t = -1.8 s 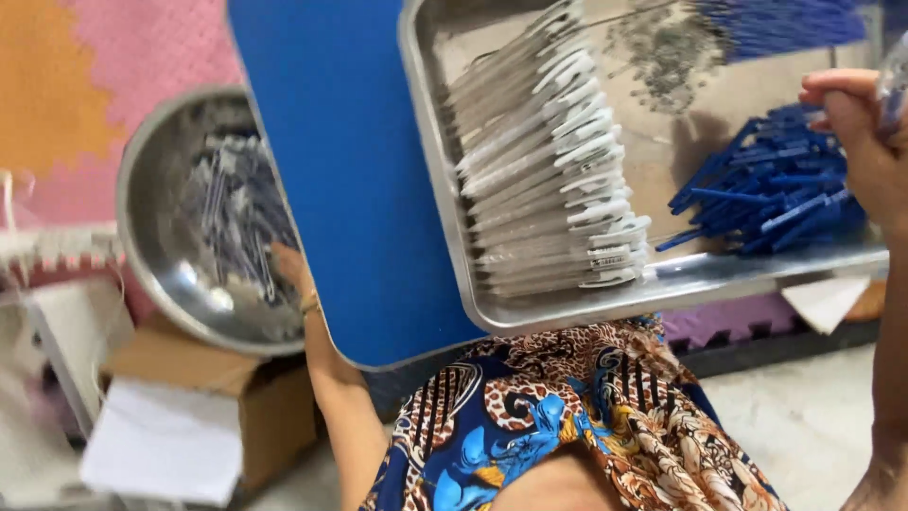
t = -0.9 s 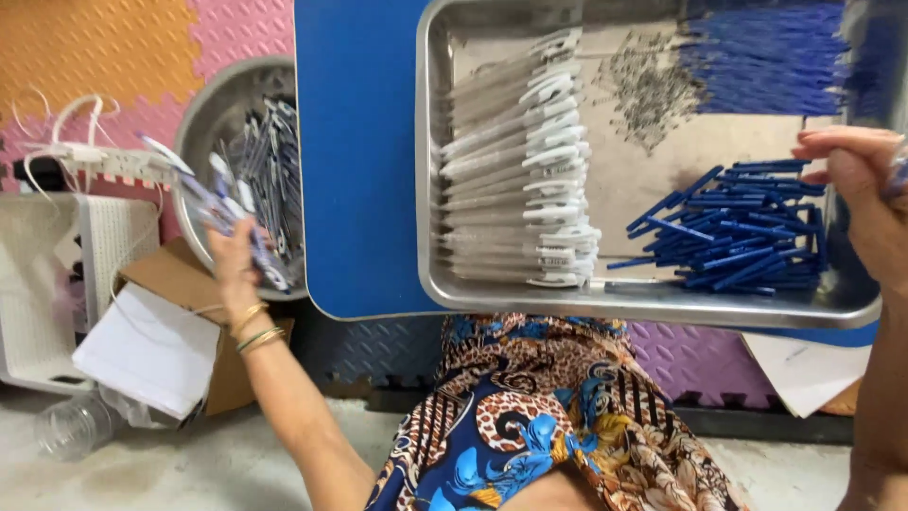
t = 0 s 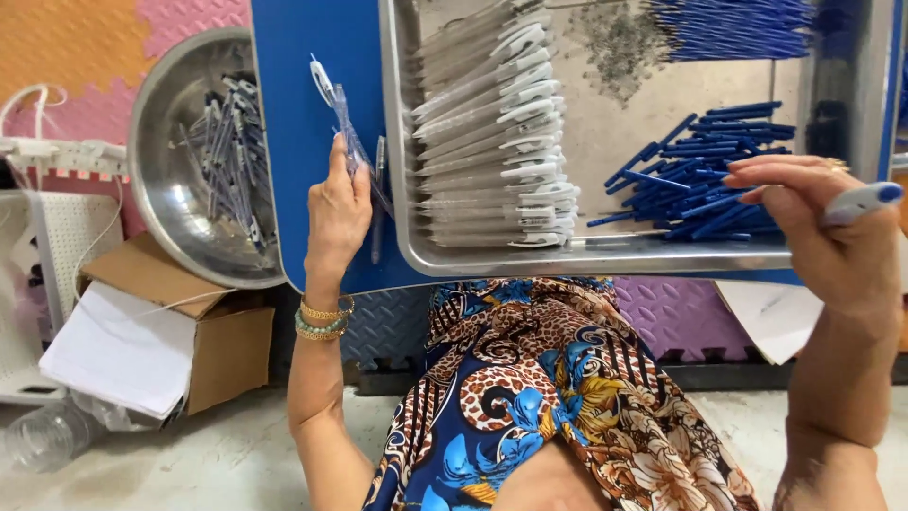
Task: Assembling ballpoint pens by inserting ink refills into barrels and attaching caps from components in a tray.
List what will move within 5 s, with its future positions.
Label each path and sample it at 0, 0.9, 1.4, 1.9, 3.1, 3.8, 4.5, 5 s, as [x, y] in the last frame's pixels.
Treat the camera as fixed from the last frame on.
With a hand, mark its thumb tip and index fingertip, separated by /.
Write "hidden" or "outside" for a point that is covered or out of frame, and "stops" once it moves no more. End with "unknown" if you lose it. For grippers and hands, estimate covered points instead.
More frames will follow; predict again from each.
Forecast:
blue and white ballpoint pen: [856, 204] [782, 219] [746, 222] [600, 230] [825, 187] [716, 271] [704, 276] [721, 296]
bunch of ballpoint pens: [372, 185] [382, 206] stops
clear pen with white clip: hidden [346, 234] [325, 225] [413, 245] [555, 212] [562, 217] [572, 206] [569, 202]
clear pen with white clip: [342, 116] [356, 100] stops
left hand: [360, 169]/[340, 137] [349, 148]/[351, 154] [329, 151]/[341, 156] [332, 229]/[366, 206] [542, 215]/[571, 182] [544, 216]/[577, 197] [551, 224]/[567, 193] [552, 214]/[574, 181]
right hand: [768, 193]/[753, 176] [710, 220]/[697, 200] [682, 226]/[667, 206] [557, 241]/[527, 212] [757, 185]/[660, 151] [596, 242]/[611, 235] [582, 235]/[600, 235] [642, 246]/[634, 251]

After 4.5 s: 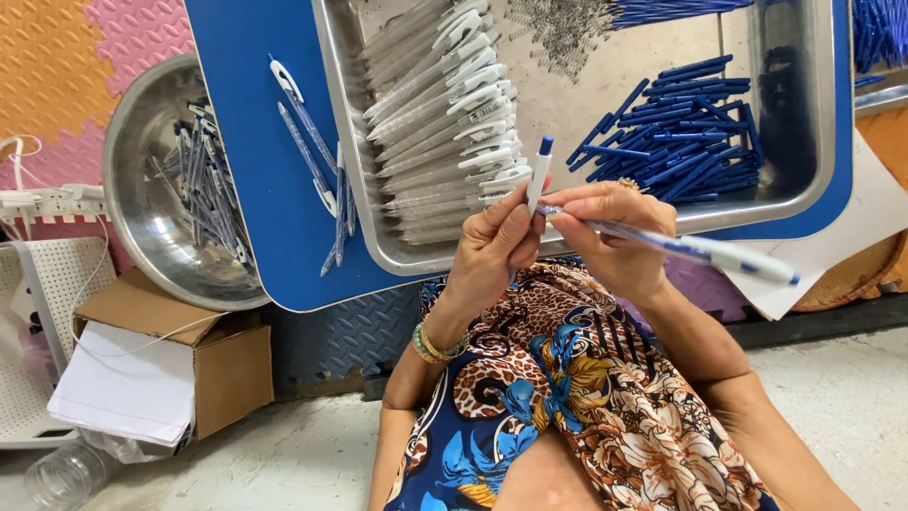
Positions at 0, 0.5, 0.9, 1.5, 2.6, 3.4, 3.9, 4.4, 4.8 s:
blue and white ballpoint pen: [670, 244] [685, 262] [701, 165] [811, 96] [755, 122] [791, 44] [734, 70] [633, 100] [624, 101]
clear pen with white clip: [535, 192] [530, 188] [519, 200] [498, 268] [514, 208] [526, 193] [534, 183] [540, 157] [487, 139]
blue pen plunger: hidden hidden hidden hidden hidden [691, 70] [711, 111] hidden hidden
left hand: [518, 212]/[529, 178] [516, 203]/[533, 166] [507, 223]/[530, 195] [482, 285]/[512, 275] [497, 233]/[521, 203] [516, 210]/[540, 184] [520, 203]/[539, 171] [532, 154]/[550, 147] [560, 159]/[536, 143]
right hand: [545, 219]/[563, 217] [600, 222]/[596, 228] [650, 133]/[643, 142] [838, 89]/[836, 50] [785, 87]/[776, 40] [737, 22]/[713, 52] [726, 93]/[736, 115] [590, 128]/[559, 144] [584, 130]/[558, 143]

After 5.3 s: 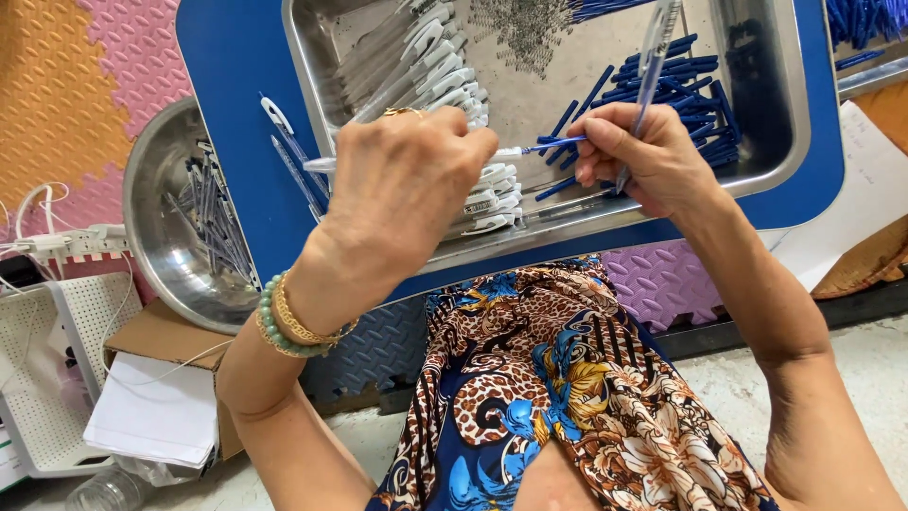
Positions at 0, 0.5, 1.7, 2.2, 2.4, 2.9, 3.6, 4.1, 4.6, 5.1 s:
blue and white ballpoint pen: [647, 85] [668, 85] [698, 45] hidden hidden hidden [703, 13] [558, 90] [634, 49] [731, 62]
clear pen with white clip: [295, 177] [295, 177] [295, 177] [295, 177] [295, 177] [295, 177] [252, 205] [283, 238] [530, 225] [501, 189]
blue ink refill: [556, 143] [566, 139] [594, 97] hidden hidden hidden hidden hidden hidden hidden
small metal spring: hidden [519, 148] [553, 108] [534, 31] hidden hidden hidden hidden hidden hidden
left hand: [443, 154]/[451, 154] [427, 172]/[443, 137] [546, 123]/[557, 94] [516, 33]/[520, 43] [519, 32]/[519, 44] [278, 127]/[265, 108] [279, 193]/[274, 178] [372, 205]/[360, 209] [499, 236]/[518, 239] [507, 198]/[523, 153]
right hand: [594, 130]/[572, 130] [611, 121]/[594, 123] [632, 79]/[622, 75] unknown

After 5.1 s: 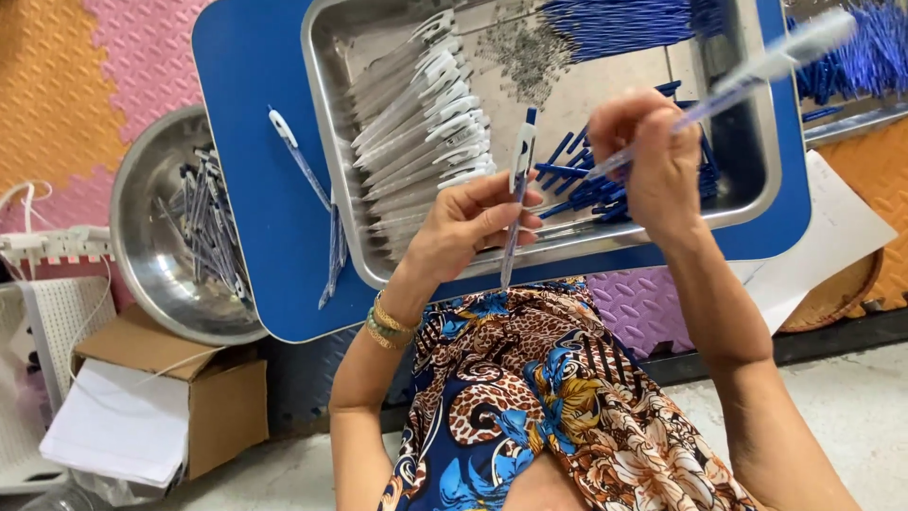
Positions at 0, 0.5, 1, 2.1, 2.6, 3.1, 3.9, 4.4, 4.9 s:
blue and white ballpoint pen: [717, 102] [655, 157] [650, 167] [678, 162] [634, 94] [652, 77] [625, 81] [598, 115] [597, 95]
blue pen plunger: hidden hidden hidden hidden hidden [567, 155] [571, 154] [569, 171] [580, 170]
left hand: [512, 214]/[528, 173] [516, 206]/[522, 161] [516, 212]/[522, 167] [510, 215]/[516, 169] [511, 211]/[527, 169] [505, 219]/[524, 176] [519, 223]/[533, 178] [510, 224]/[533, 187] [527, 224]/[546, 181]
right hand: [642, 116]/[594, 133] [547, 175]/[555, 167] [536, 185]/[538, 173] [563, 162]/[561, 146] [558, 149]/[549, 156] [579, 123]/[568, 144] [581, 132]/[580, 138] [580, 153]/[581, 165] [582, 148]/[605, 182]

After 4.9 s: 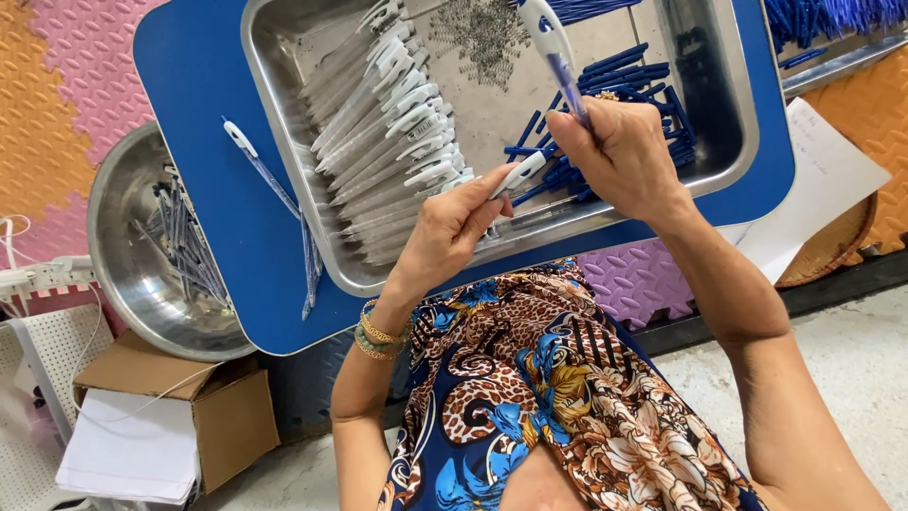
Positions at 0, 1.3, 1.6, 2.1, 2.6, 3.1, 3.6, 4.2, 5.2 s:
blue and white ballpoint pen: [559, 64] [560, 85] [590, 78] [658, 60] [674, 50] [658, 34] [718, 31] [794, 27] [609, 145]
clear pen with white clip: [504, 185] [449, 143] [425, 116] [383, 127] [345, 57] [339, 53] [339, 53] hidden hidden
clear pen with white clip: [264, 172] [264, 172] [264, 172] [264, 172] [264, 172] [264, 172] [264, 172] [264, 172] [360, 186]
blue ink refill: hidden hidden [542, 113] [562, 99] [577, 81] [566, 79] [590, 10] hidden hidden
small metal spring: hidden hidden hidden [515, 105] [530, 82] [514, 84] [490, 34] hidden hidden
left hand: [502, 210]/[516, 164] [490, 133]/[482, 138] [471, 100]/[468, 106] [412, 106]/[428, 100] [349, 68]/[355, 38] [510, 93]/[515, 79] [479, 35]/[481, 44] [239, 142]/[225, 119] [370, 196]/[373, 150]
right hand: [550, 124]/[579, 157] [542, 110]/[512, 126] [556, 106]/[541, 110] [611, 96]/[604, 90] [623, 81]/[618, 73] [605, 75]/[603, 66] outside/[624, 18] outside [496, 185]/[506, 163]

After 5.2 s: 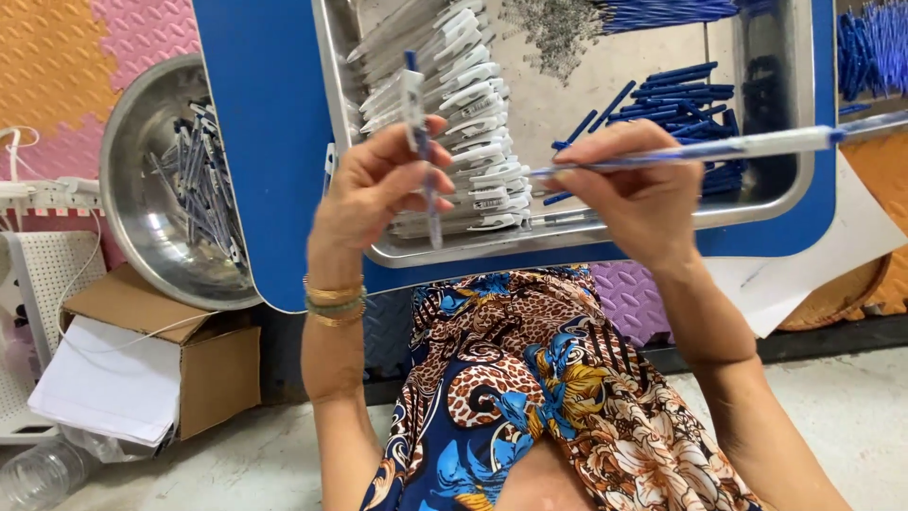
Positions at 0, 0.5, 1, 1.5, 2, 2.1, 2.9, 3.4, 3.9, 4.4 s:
blue and white ballpoint pen: [688, 152] [642, 146] [639, 159] [635, 171] [580, 249] [616, 229] [641, 188] [652, 78] [671, 59] [738, 71]
clear pen with white clip: [423, 149] [484, 161] [494, 165] [494, 173] [496, 171] [498, 176] [496, 165] [512, 168] [520, 177] [521, 185]
blue pen plunger: hidden hidden hidden hidden hidden hidden hidden [561, 107] [593, 114] [685, 120]
left hand: [425, 162]/[436, 117] [482, 179]/[493, 130] [494, 184]/[502, 127] [495, 186]/[502, 133] [502, 185]/[503, 133] [501, 186]/[509, 137] [499, 174]/[509, 131] [505, 190]/[528, 149] [509, 203]/[531, 155] [509, 209]/[531, 165]
right hand: [560, 173]/[578, 152] [520, 157]/[539, 144] [527, 161]/[541, 148] [527, 164]/[544, 153] [514, 190]/[514, 192] [523, 183]/[529, 182] [555, 163]/[553, 171] [568, 112]/[558, 89] [625, 68]/[639, 105] [709, 91]/[714, 112]

